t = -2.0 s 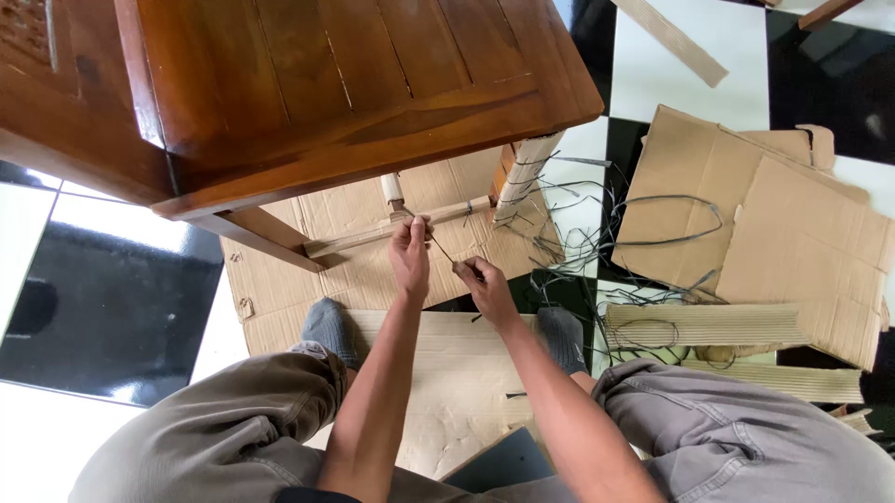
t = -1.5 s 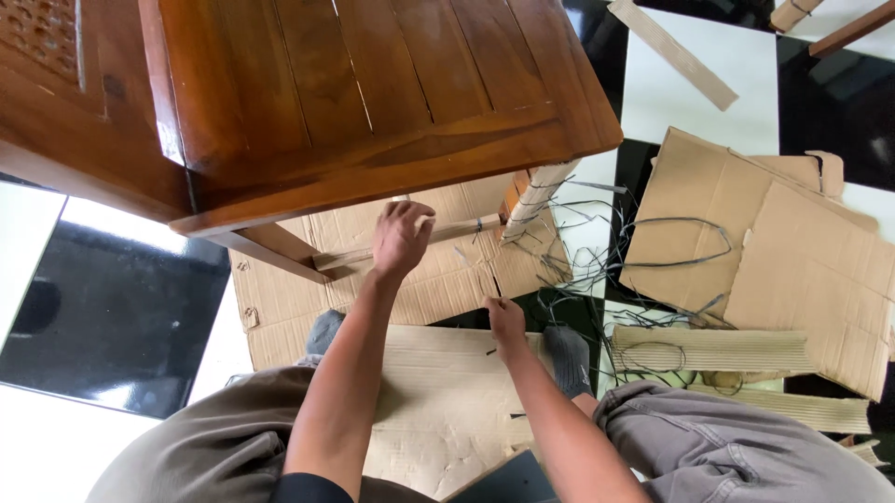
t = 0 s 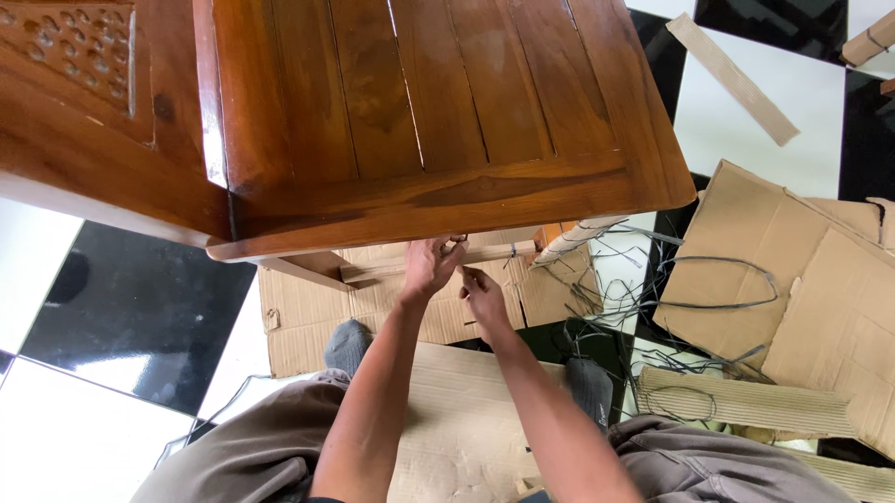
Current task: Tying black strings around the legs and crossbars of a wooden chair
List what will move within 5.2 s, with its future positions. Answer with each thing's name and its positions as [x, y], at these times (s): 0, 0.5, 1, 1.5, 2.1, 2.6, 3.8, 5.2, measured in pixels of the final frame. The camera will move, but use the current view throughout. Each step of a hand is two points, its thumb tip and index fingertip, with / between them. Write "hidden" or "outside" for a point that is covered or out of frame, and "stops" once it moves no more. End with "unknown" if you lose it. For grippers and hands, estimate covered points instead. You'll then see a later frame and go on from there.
short black string: [463, 265] [460, 259] [460, 238] [462, 239] [461, 246] stops
right hand: [464, 275]/[458, 271] [466, 266]/[461, 266] [464, 236]/[465, 239] [470, 225]/[462, 228] [479, 256]/[473, 263] [464, 274]/[479, 250] [464, 268]/[463, 268] [462, 263]/[461, 264]

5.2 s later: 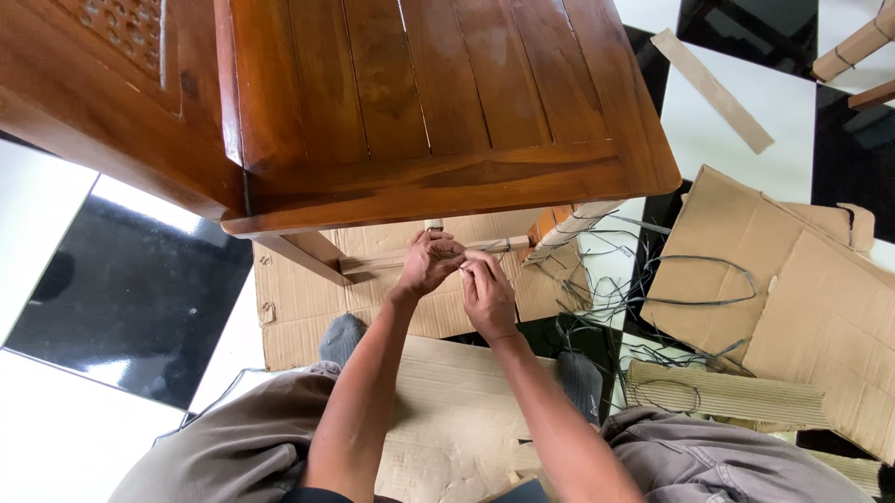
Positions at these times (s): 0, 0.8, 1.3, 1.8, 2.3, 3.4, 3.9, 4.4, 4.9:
left hand: [467, 260]/[463, 258] [466, 256]/[463, 257] [467, 248]/[462, 250] [455, 238]/[452, 239] [441, 222]/[444, 235] [449, 246]/[447, 236] [455, 245]/[454, 238] stops
right hand: [463, 269]/[462, 270] [473, 259]/[475, 259] [473, 256]/[469, 260] [471, 258]/[469, 261] [475, 281]/[465, 274] [470, 272]/[459, 252] [472, 261]/[465, 258] [464, 267]/[461, 262] [464, 258]/[453, 251]

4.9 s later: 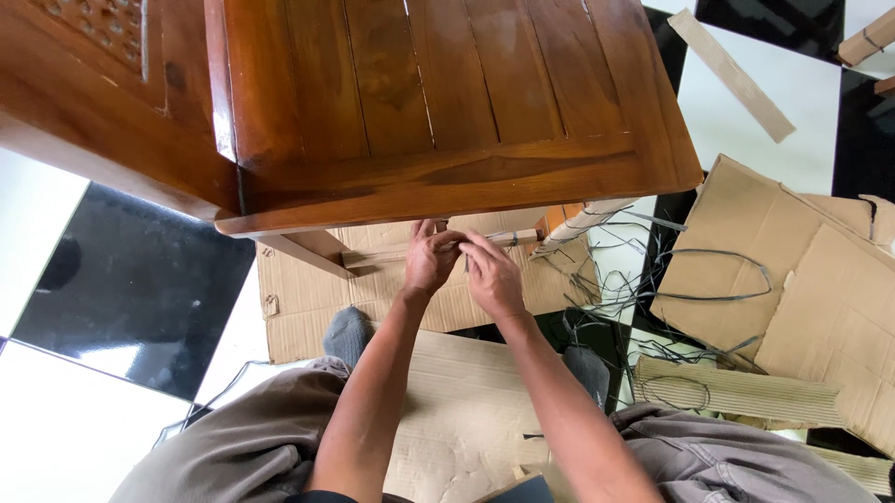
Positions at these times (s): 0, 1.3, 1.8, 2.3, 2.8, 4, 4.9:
short black string: [461, 246] [466, 243] [468, 243] [468, 244] [464, 247] [477, 230] [477, 230]
left hand: [464, 246]/[465, 239] [460, 249]/[462, 241] [464, 254]/[466, 243] [462, 250]/[464, 241] [456, 244]/[456, 239] [468, 247]/[460, 222] [470, 259]/[457, 218]
right hand: [470, 255]/[459, 248] [470, 250]/[469, 253] [472, 246]/[470, 251] [473, 246]/[473, 248] [474, 263]/[475, 264] [521, 310]/[519, 306] [611, 287]/[611, 282]

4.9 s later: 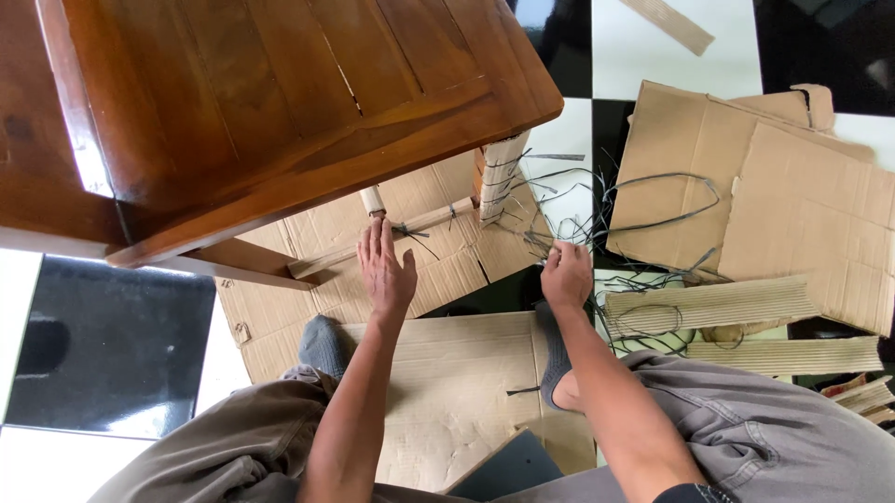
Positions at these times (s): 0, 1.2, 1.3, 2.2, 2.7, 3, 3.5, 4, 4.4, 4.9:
short black string: [545, 249] [473, 250] [452, 256] [415, 263] [430, 266] [404, 251] [387, 255] [387, 250] [382, 247] [379, 248]
left hand: [412, 256]/[387, 220] [418, 254]/[387, 219] [412, 252]/[397, 231] [387, 247]/[384, 240] [377, 243]/[371, 226] [380, 247]/[373, 233] [372, 229]/[373, 235] [373, 228]/[379, 228] [367, 221]/[373, 226] [369, 229]/[368, 228]
right hand: [557, 252]/[556, 246] [480, 264]/[473, 253] [460, 271]/[450, 260] [434, 267]/[435, 274] [432, 266]/[430, 270] [404, 251]/[406, 253] [391, 249]/[388, 241] [391, 251]/[384, 240] [389, 256]/[384, 252] [384, 262]/[379, 260]

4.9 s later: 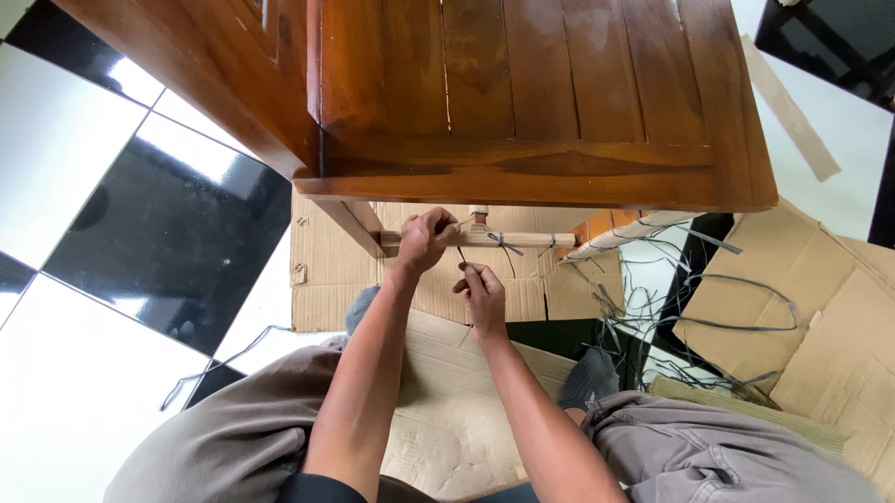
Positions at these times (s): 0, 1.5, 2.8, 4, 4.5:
right hand: [465, 268]/[459, 264] [482, 245]/[472, 262] [471, 256]/[484, 236] [462, 259]/[457, 257] [461, 262]/[463, 268]

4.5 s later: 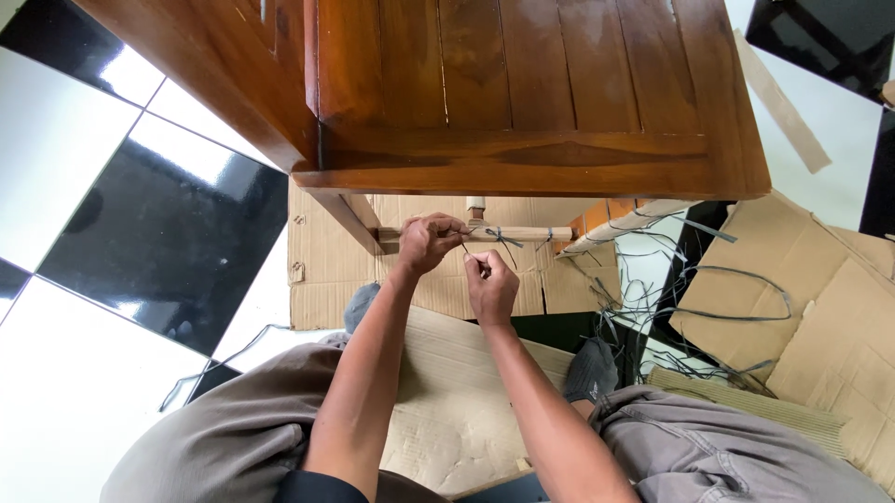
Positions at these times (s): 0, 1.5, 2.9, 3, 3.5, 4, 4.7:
left hand: [465, 240]/[466, 233] [466, 240]/[467, 230] [454, 222]/[452, 223] [451, 218]/[450, 220] [444, 213]/[444, 218] [453, 215]/[453, 219] [462, 225]/[461, 219]
right hand: [467, 257]/[468, 263] [469, 246]/[468, 242] [466, 250]/[465, 256] [466, 250]/[465, 254] [465, 254]/[462, 261] [464, 252]/[461, 247] [463, 238]/[465, 236]

